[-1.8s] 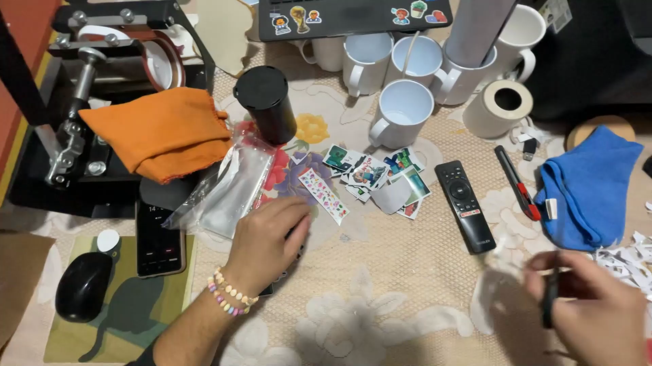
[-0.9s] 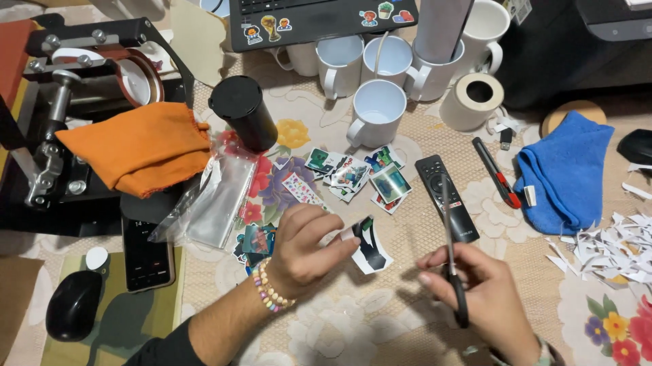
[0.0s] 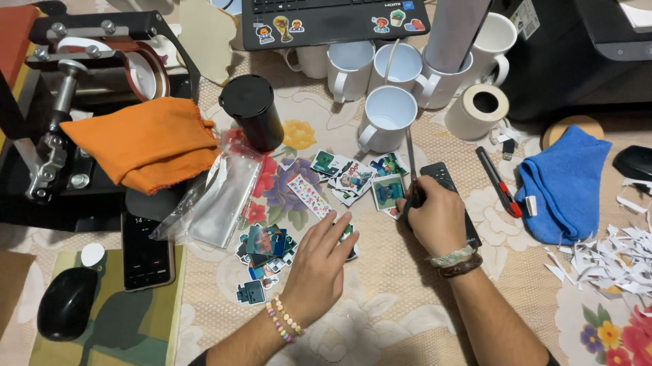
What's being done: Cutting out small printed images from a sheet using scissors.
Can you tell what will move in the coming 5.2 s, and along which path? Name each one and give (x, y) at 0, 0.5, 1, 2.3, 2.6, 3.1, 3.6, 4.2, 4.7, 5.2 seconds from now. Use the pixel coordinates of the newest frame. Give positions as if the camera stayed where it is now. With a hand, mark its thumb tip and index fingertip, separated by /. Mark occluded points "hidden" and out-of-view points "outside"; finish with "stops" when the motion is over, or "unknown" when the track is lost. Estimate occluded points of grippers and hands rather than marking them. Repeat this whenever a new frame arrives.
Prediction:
black-handled scissors: (414, 180) (395, 264) (448, 236) (459, 225) (443, 224) (448, 223) (439, 227) (415, 239) (430, 227) (430, 225)
square green and teal picture: (388, 191) (349, 265) (407, 227) (435, 219) (407, 227) (412, 221) (407, 228) (375, 248) (396, 226) (399, 224)
black and white printed cutout: (348, 241) (339, 232) (339, 232) (371, 227) (367, 224) stops
bunch of green and multicolored cutouts: (354, 178) (354, 178) (354, 178) (366, 171) stops
left hand: (335, 258)/(356, 235) (361, 270)/(360, 270) (368, 279)/(350, 277) (373, 254)/(365, 192) (404, 282)/(375, 224) (388, 343)/(380, 294) (276, 327)/(271, 316) (287, 302)/(282, 297) (299, 260)/(303, 260) (308, 237)/(306, 243)
right hand: (402, 200)/(415, 201) (369, 270)/(387, 275) (417, 241)/(429, 244) (430, 227)/(441, 231) (407, 238)/(420, 236) (418, 228)/(433, 226) (413, 228)/(426, 230) (387, 254)/(397, 246) (401, 236)/(413, 232) (401, 234)/(411, 231)

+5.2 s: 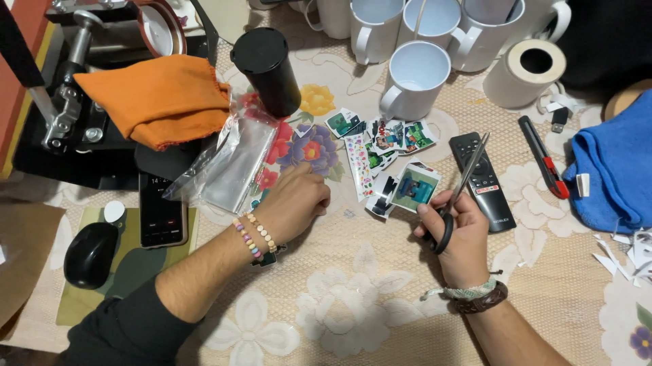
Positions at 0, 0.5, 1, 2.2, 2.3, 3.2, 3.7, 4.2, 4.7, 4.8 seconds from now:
black-handled scissors: (454, 197) (458, 196) (456, 195) (484, 150) (491, 146) (467, 191) (459, 176) (464, 180) (465, 196) (467, 192)
square green and teal picture: (416, 188) (420, 186) (417, 185) (425, 161) (425, 168) (425, 183) (416, 174) (420, 177) (408, 193) (405, 189)
left hand: (320, 205)/(318, 211) (353, 228)/(350, 234) (354, 236)/(345, 242) outside (587, 230)/(584, 238) (365, 286)/(356, 293) outside (598, 261)/(573, 266) (377, 209)/(362, 165) (394, 214)/(386, 173)
right hand: (420, 206)/(432, 204) (423, 203)/(436, 201) (421, 204)/(435, 202) (488, 203)/(504, 198) (462, 202)/(476, 195) (430, 200)/(445, 201) (456, 210)/(465, 208) (454, 207)/(450, 203) (418, 214)/(437, 209) (418, 211)/(439, 205)

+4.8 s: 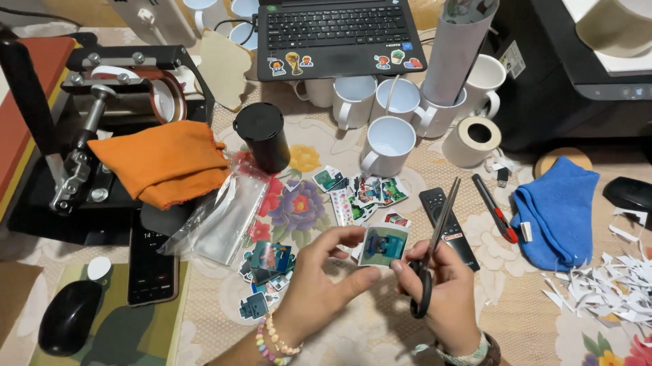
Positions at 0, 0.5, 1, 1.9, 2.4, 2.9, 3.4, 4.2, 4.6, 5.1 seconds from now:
black-handled scissors: (432, 247) (432, 255) (419, 278) (399, 295) (400, 293) (400, 291) (400, 289) (399, 286) stops
square green and teal picture: (383, 247) (367, 249) (362, 248) (361, 251) (362, 251) (364, 254) (364, 255) (363, 254) (368, 255) (368, 257)
left hand: (377, 271)/(367, 234) (375, 257)/(378, 256) (383, 253)/(379, 254) (386, 257)/(374, 279) (385, 256)/(373, 275) (383, 258)/(363, 273) (383, 259)/(359, 273) (382, 259)/(349, 275) (387, 261)/(381, 283) (389, 263)/(379, 282)
right hand: (394, 264)/(411, 258) (391, 275)/(408, 267) (383, 311)/(397, 306) (366, 321)/(396, 326) (366, 319)/(394, 326) (365, 323)/(400, 326) (366, 322)/(402, 327) (369, 312)/(405, 329) stops

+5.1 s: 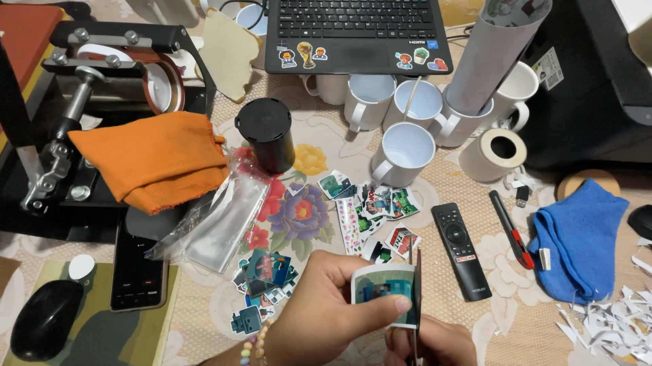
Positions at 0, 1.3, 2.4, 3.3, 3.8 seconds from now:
black-handled scissors: (417, 318) (426, 318) (433, 320) (443, 313) (432, 310)
square green and teal picture: (385, 295) (397, 310) (404, 320) (409, 307) (394, 286)
left hand: (410, 307)/(396, 325) (419, 325)/(409, 322) (425, 333)/(421, 327) (422, 322)/(416, 320) (401, 287)/(402, 282)
right hand: (380, 349)/outside (395, 337)/(386, 311) (404, 338)/(424, 306) (408, 329)/(424, 354) (395, 338)/(420, 353)

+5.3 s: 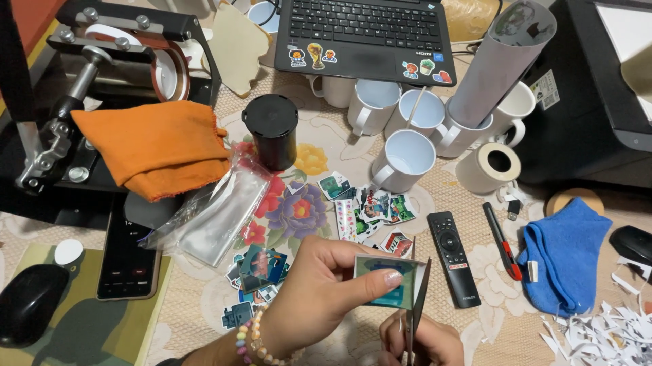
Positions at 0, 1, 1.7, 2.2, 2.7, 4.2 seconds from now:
black-handled scissors: (413, 317) (413, 316) (412, 313) (415, 316) (420, 319) (427, 315)
square green and teal picture: (385, 282) (384, 280) (383, 280) (387, 287) (392, 295) (401, 305)
left hand: (396, 277)/(397, 282) (395, 276)/(398, 279) (393, 277)/(377, 296) (398, 284)/(380, 300) (406, 294)/(402, 312) (414, 301)/(418, 308)
right hand: (373, 347)/(407, 359) (372, 346)/(406, 357) (372, 345)/(410, 362) (378, 343)/(408, 359) (379, 340)/(406, 356) (395, 330)/(420, 299)

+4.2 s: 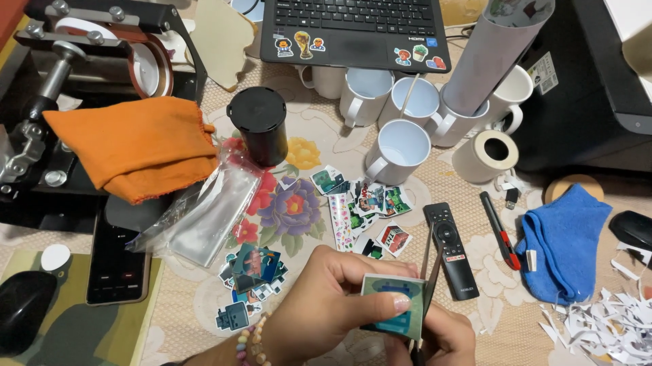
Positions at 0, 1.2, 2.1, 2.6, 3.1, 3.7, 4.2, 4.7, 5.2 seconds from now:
black-handled scissors: (423, 310) (441, 299) (449, 312) (431, 311) (421, 311) (420, 310) (424, 312) stops
square green and teal picture: (393, 305) (411, 299) (413, 287) (397, 276) (394, 276) (393, 275) (396, 285) stops
left hand: (406, 301)/(411, 308) (418, 309)/(420, 306) (411, 294)/(416, 279) (398, 276)/(401, 269) (395, 276)/(395, 272) (395, 274)/(391, 277) (401, 286)/(379, 299) (403, 287)/(384, 300) (402, 288)/(390, 296)
right hand: (390, 326)/(416, 294) (410, 322)/(400, 310) (407, 326)/(431, 351) (394, 333)/(419, 356) (385, 341)/(413, 359) stops

